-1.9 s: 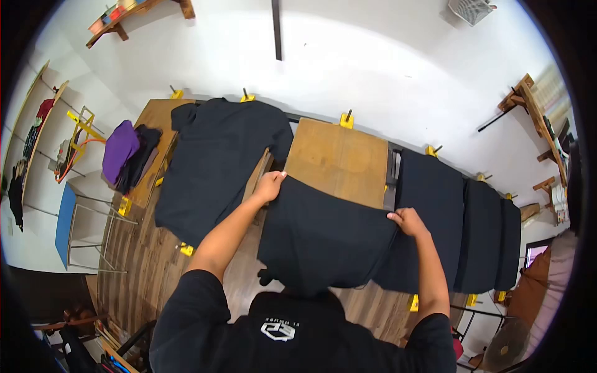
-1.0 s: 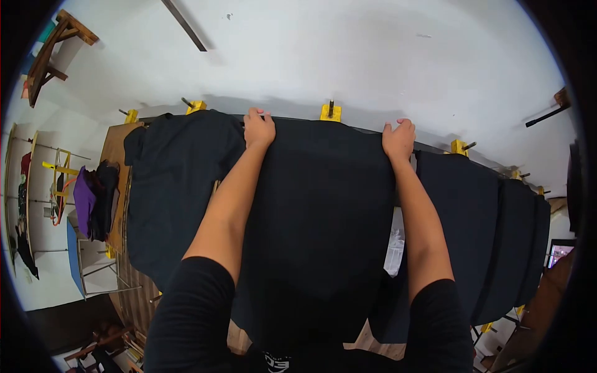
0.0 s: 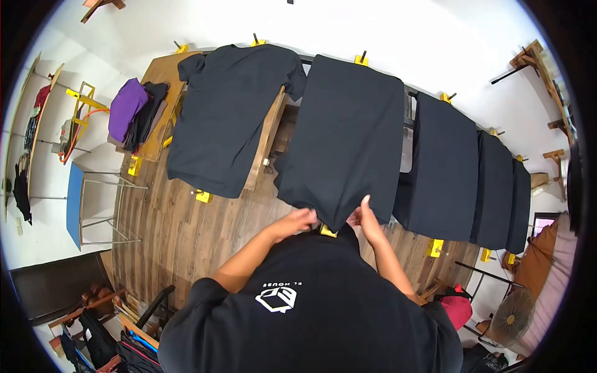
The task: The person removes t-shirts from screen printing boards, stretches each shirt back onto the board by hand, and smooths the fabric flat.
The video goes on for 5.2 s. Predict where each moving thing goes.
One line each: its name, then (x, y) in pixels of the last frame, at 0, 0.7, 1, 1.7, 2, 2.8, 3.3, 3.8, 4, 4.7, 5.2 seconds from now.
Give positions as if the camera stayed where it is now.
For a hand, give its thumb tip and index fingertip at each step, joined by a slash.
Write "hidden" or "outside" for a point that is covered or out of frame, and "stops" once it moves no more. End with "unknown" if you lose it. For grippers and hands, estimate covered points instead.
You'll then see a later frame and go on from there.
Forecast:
black t-shirt: (345, 140) (345, 138) (344, 142) (347, 145) (348, 146) (352, 134) (352, 119) (350, 124) (351, 116) (352, 120) (350, 123)
left hand: (312, 214)/(317, 219) (281, 189)/(275, 192) (265, 178)/(259, 180) (306, 214)/(301, 205) (305, 213)/(302, 204) (329, 152)/(323, 133) (344, 94)/(337, 76) (332, 57)/(325, 62) (320, 44)/(318, 50) (332, 54)/(323, 57) (312, 59)/(308, 67)
right hand: (362, 199)/(347, 218) (393, 206)/(392, 212) (400, 202)/(399, 207) (368, 214)/(376, 213) (355, 223)/(362, 217) (373, 164)/(385, 152) (380, 90)/(391, 80) (387, 69)/(390, 77) (396, 57)/(398, 65) (391, 75)/(399, 83) (401, 81)/(403, 87)

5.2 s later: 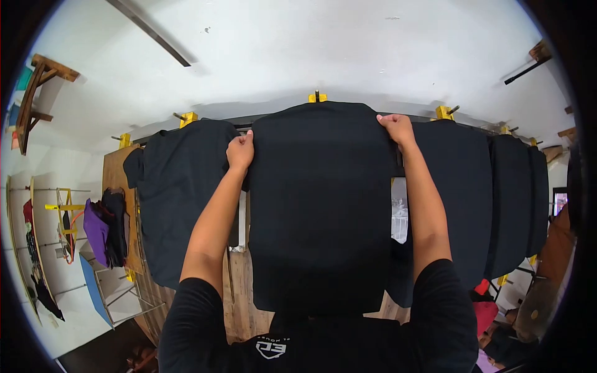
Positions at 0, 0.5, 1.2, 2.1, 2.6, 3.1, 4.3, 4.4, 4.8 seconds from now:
black t-shirt: (319, 205) (319, 204) (319, 216) (314, 242) (311, 260) (317, 241) (318, 239) (318, 242) (318, 237)
left hand: (249, 127)/(249, 136) (249, 121)/(249, 128) (276, 235)/(254, 212) (253, 284)/(252, 284) (237, 288)/(233, 289) (252, 285)/(246, 280) (252, 286)/(259, 289) (251, 288)/(257, 290) (253, 290)/(263, 293)
right hand: (379, 115)/(384, 122) (378, 110)/(380, 116) (384, 203)/(388, 210) (394, 274)/(384, 274) (393, 288)/(391, 289) (388, 282)/(385, 283) (397, 282)/(394, 283) (397, 285)/(396, 287) (392, 279)/(387, 282)

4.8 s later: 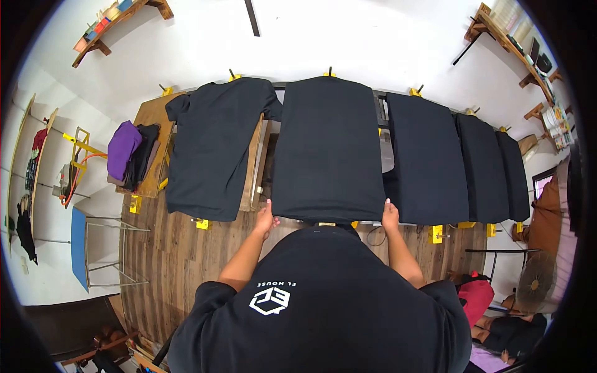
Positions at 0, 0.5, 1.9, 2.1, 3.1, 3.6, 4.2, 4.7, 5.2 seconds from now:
black t-shirt: (328, 149) (329, 150) (333, 135) (335, 130) (330, 136) (333, 134) (336, 120) (336, 133) (333, 141)
left hand: (270, 198)/(276, 209) (270, 199)/(275, 205) (284, 139)/(275, 143) (291, 112)/(282, 112) (289, 79)/(286, 85) (309, 81)/(299, 89) (322, 144)/(306, 129) (323, 165)/(305, 146) (318, 189)/(307, 169)
right hand: (387, 198)/(383, 208) (392, 192)/(381, 201) (378, 118)/(377, 121) (372, 97)/(375, 98) (367, 82)/(366, 88) (351, 82)/(360, 92) (363, 137)/(370, 123) (359, 153)/(367, 134) (352, 194)/(351, 170)

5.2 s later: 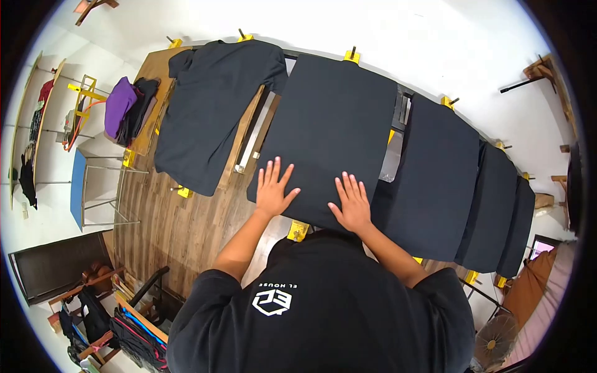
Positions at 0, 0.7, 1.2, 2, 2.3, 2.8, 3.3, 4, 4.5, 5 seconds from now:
black t-shirt: (328, 140) (323, 152) (321, 154) (323, 153) (322, 153) (322, 149) (329, 151) (294, 164) stops
left hand: (298, 189)/(291, 164) (281, 203)/(260, 176) (290, 215)/(267, 179) (279, 216)/(271, 191) (277, 218)/(270, 192) (294, 211)/(289, 186) (301, 211)/(293, 185) (277, 239)/(274, 218) (163, 179)/(168, 182) (156, 165)/(166, 166)
right hand: (332, 204)/(340, 178) (328, 222)/(350, 195) (316, 228)/(338, 200) (333, 237)/(347, 217) (333, 241)/(346, 222) (323, 221)/(336, 199) (326, 228)/(344, 200) (345, 236)/(360, 213) (321, 189)/(329, 184) (189, 167)/(192, 162)

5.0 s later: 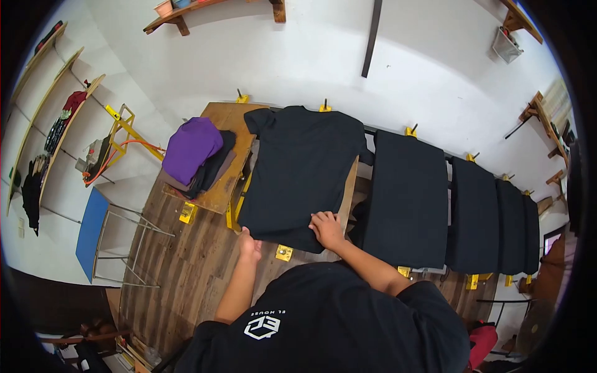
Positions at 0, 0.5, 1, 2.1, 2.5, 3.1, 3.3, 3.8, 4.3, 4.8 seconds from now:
black t-shirt: (300, 177) (299, 219) (347, 239) (358, 189) (260, 163) (231, 154) (245, 141) (297, 197) (237, 237) (215, 287)
left hand: (243, 225)/(251, 227) (286, 206)/(282, 170) (342, 292)/(335, 263) (290, 217)/(291, 194) (157, 244)/(155, 204) (113, 200)/(107, 162) (115, 159)/(105, 135) (192, 289)/(207, 262) (115, 238)/(96, 207) (207, 302)/(198, 254)
right hand: (310, 226)/(312, 222) (334, 278)/(323, 260) (410, 200)/(411, 191) (463, 91)/(440, 70) (399, 117)/(347, 71) (387, 124)/(364, 93) (401, 93)/(376, 29) outside/(42, 275) (160, 268)/(164, 227) (188, 294)/(182, 277)

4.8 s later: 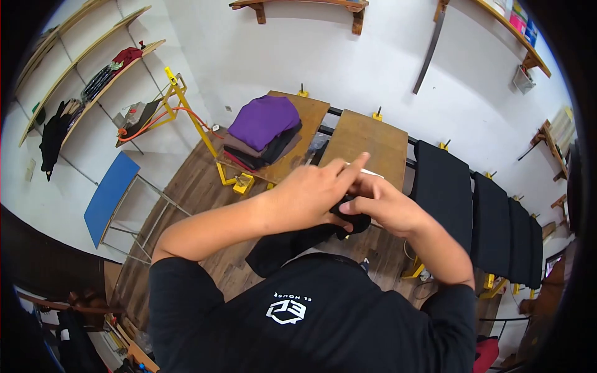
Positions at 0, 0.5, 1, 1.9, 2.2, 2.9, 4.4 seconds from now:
black t-shirt: (303, 241) (293, 218) (315, 225) (364, 193) (362, 191) (354, 169) (316, 169)
left hand: (348, 223)/(364, 163) (321, 186)/(316, 185) (233, 208)/(227, 199) (316, 158)/(335, 159) (305, 170)/(311, 157) (291, 139)/(294, 130) (282, 116)/(310, 110)
right hand: (345, 204)/(330, 192) (309, 257)/(301, 220) (411, 270)/(420, 241) (426, 191)/(435, 181) (425, 192)/(435, 178) (422, 192)/(424, 180) (403, 183)/(411, 154)

